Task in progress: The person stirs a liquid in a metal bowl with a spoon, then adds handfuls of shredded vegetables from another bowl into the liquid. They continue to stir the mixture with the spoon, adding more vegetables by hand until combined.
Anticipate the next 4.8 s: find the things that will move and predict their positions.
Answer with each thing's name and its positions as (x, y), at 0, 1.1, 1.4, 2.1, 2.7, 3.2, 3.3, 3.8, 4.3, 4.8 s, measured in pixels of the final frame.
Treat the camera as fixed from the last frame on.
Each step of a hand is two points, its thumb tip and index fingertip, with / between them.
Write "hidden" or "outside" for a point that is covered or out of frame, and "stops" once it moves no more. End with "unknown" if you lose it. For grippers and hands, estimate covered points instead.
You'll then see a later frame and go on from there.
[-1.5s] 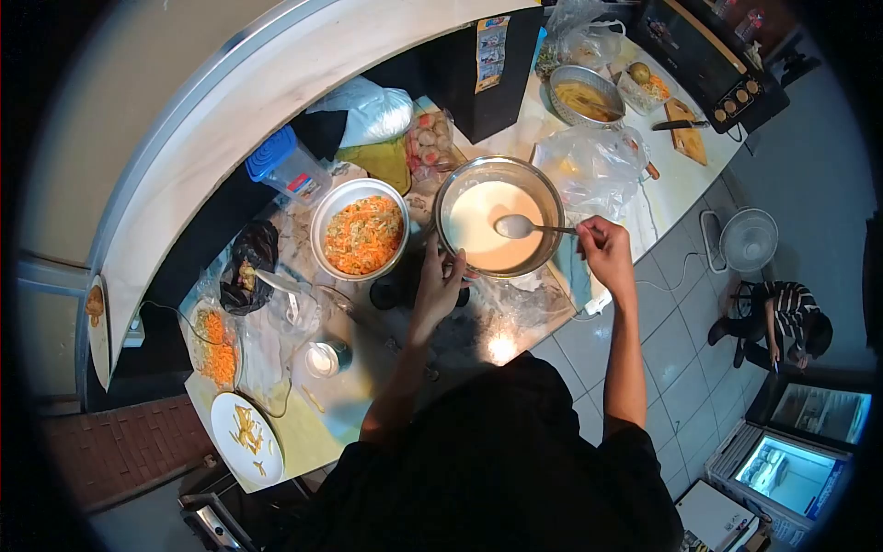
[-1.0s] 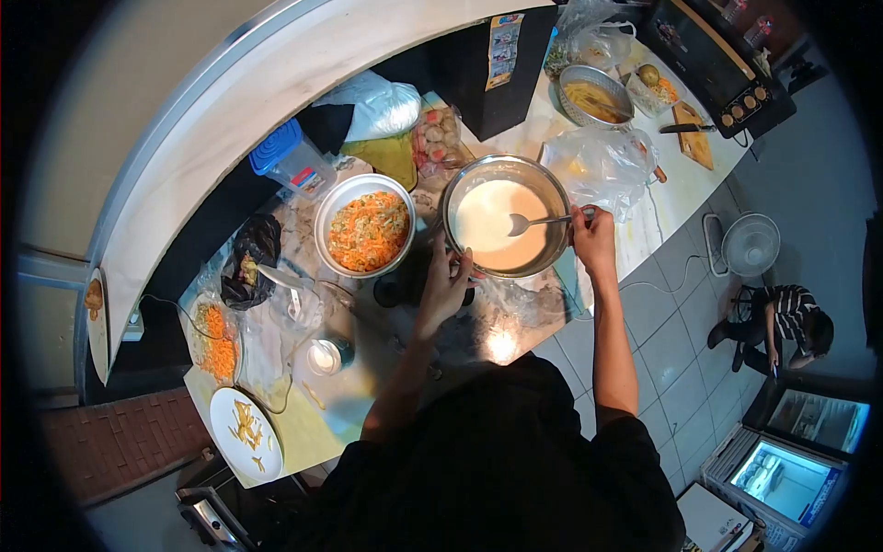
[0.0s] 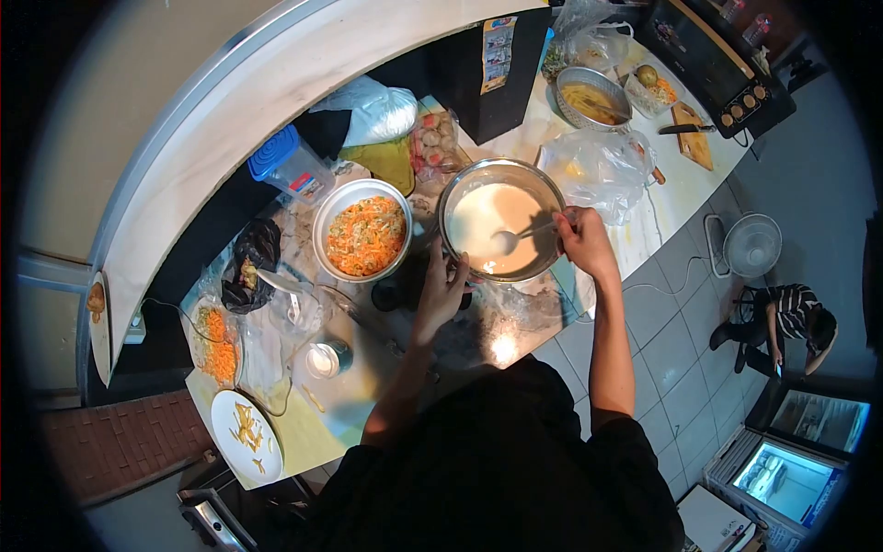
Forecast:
metal spoon: (523, 235) (517, 242) (549, 227) (563, 238) (569, 239) stops
left hand: (467, 251)/(447, 226) (466, 251)/(445, 225) (468, 254)/(447, 225) (467, 250)/(448, 224) (467, 251)/(445, 224) (467, 253)/(447, 227) (468, 254)/(449, 230) (389, 267)/(372, 238) (316, 271)/(280, 255) (342, 288)/(313, 270)
right hand: (557, 212)/(559, 230) (551, 212)/(546, 224) (591, 214)/(579, 224) (608, 269)/(603, 253) (599, 249)/(597, 238) (597, 250)/(594, 236) (596, 249)/(594, 235) (604, 262)/(602, 225) (457, 243)/(437, 221) (387, 251)/(348, 221)

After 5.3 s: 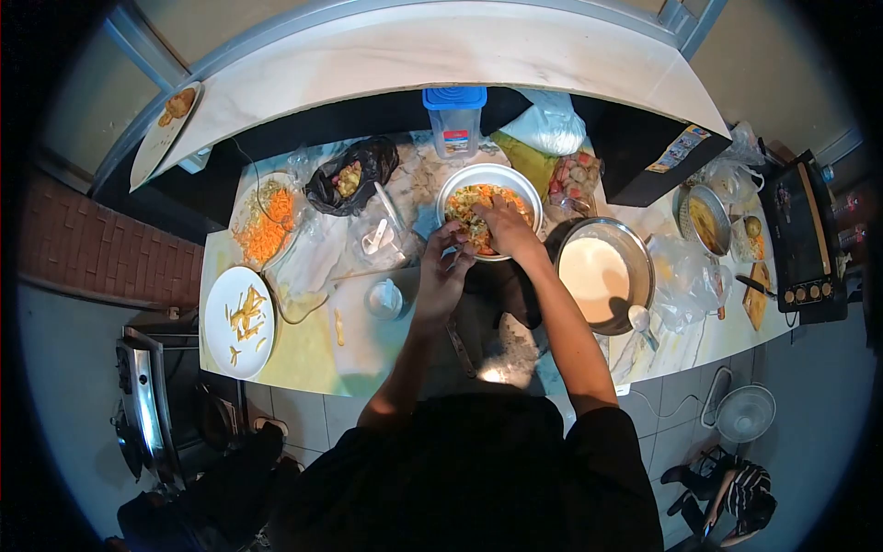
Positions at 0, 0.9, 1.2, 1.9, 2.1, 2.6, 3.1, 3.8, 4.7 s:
handful of shredded vegetables: (486, 210) (503, 197) (508, 194) (518, 174) (561, 182) (646, 258) (616, 269) (608, 274) (595, 274)
left hand: (470, 249)/(458, 221) (463, 228)/(454, 200) (466, 229)/(458, 200) (473, 225)/(467, 198) (476, 224)/(471, 199) (490, 221)/(486, 195) stops
right hand: (494, 234)/(476, 204) (495, 198)/(490, 173) (503, 189)/(504, 162) (513, 170)/(514, 142) (566, 183)/(561, 153) (645, 260)/(642, 234) (630, 264)/(624, 244) (642, 262)/(637, 244) (641, 267)/(641, 243)

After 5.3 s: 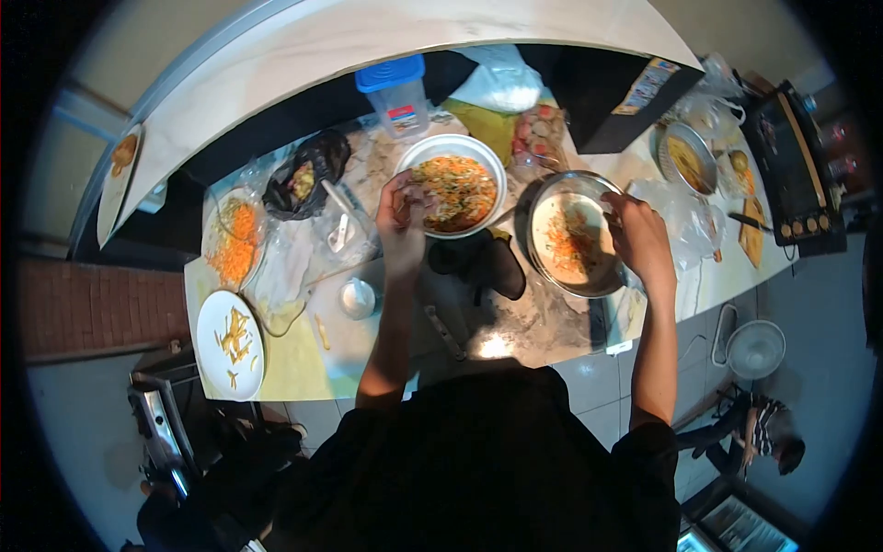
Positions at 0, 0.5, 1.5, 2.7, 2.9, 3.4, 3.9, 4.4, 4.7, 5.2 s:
handful of shredded vegetables: hidden hidden (435, 190) (452, 167) (458, 166) (456, 161) (613, 166) (615, 213) (614, 209) (579, 230)
left hand: (422, 192)/(409, 170) (408, 199)/(389, 177) (412, 209)/(393, 187) (411, 202)/(391, 183) (411, 202)/(392, 183) (414, 205)/(398, 184) (431, 194)/(415, 170) (448, 197)/(433, 168) (439, 188)/(426, 166) (438, 189)/(426, 167)
right hand: (619, 220)/(609, 196) (473, 201)/(443, 174) (443, 219)/(421, 176) (439, 172)/(439, 157) (441, 170)/(439, 154) (435, 157)/(436, 143) (593, 157)/(589, 142) (606, 217)/(602, 203) (626, 210)/(620, 184) (619, 218)/(612, 202)

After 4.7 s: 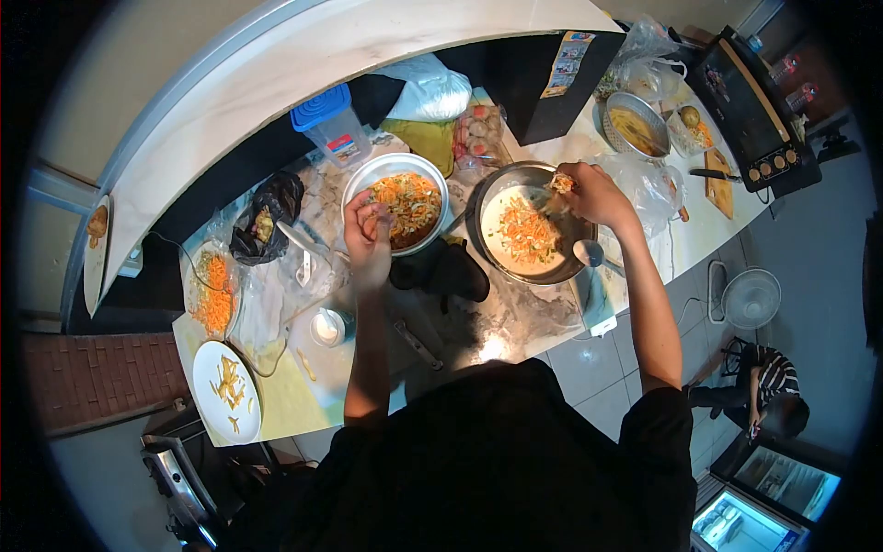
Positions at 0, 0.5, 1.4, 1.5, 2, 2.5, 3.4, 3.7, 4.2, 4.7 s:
handful of shredded vegetables: (557, 192) (524, 221) stops
handful of shredded vegetables: hidden hidden hidden hidden (398, 196) (394, 201) (391, 184) (393, 176) (399, 178) (475, 145)
left hand: (383, 208)/(367, 189) (382, 210)/(367, 191) (361, 220)/(343, 201) (366, 222)/(349, 202) (362, 220)/(345, 208) (363, 222)/(345, 206) stops
right hand: (572, 190)/(560, 166) (565, 199)/(554, 185) (441, 186)/(432, 180) (419, 191)/(405, 180) (405, 207)/(388, 180) (397, 216)/(378, 190) (379, 194)/(374, 178) (376, 181)/(376, 173) (384, 167)/(379, 161) (471, 135)/(461, 125)

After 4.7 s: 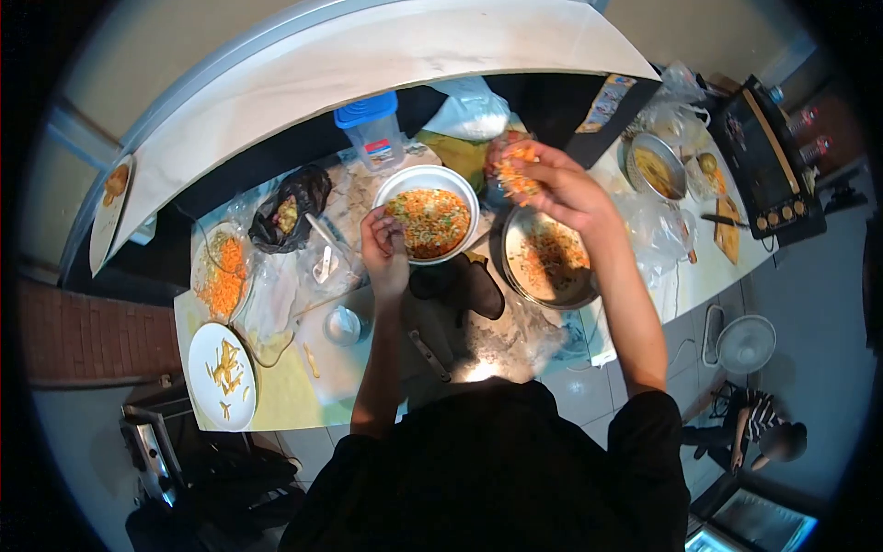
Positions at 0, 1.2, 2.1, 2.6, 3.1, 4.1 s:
handful of shredded vegetables: (517, 170) (561, 251) (537, 257) stops
left hand: (399, 225)/(382, 204) (398, 222)/(381, 203) (398, 222)/(381, 204) (397, 218)/(381, 199) (460, 232)/(447, 204) (512, 258)/(502, 229)
right hand: (515, 160)/(507, 149) (576, 248)/(567, 236) (570, 253)/(557, 238) (579, 240)/(568, 222) (593, 248)/(593, 230) (628, 307)/(629, 291)

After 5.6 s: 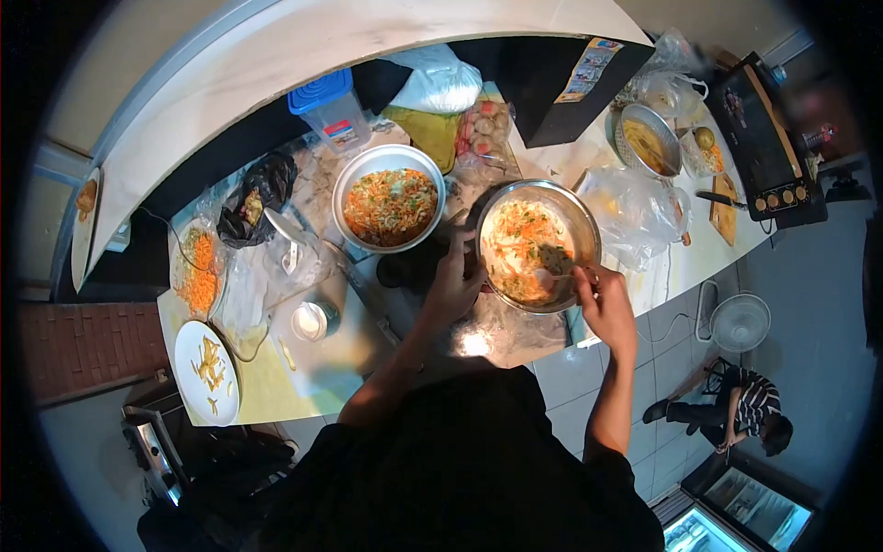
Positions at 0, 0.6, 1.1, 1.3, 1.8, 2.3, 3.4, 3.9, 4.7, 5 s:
metal spoon: (560, 279) (553, 249) (541, 273) (576, 244) (576, 258) (577, 265) (574, 259) (579, 265) (554, 231) (571, 248)
right hand: (580, 267)/(579, 274) (569, 229)/(566, 232) (568, 260)/(566, 268) (592, 226)/(589, 234) (593, 248)/(590, 257) (599, 250)/(595, 256) (595, 252)/(590, 255) (600, 254)/(595, 262) (569, 227)/(566, 235) (600, 256)/(594, 253)

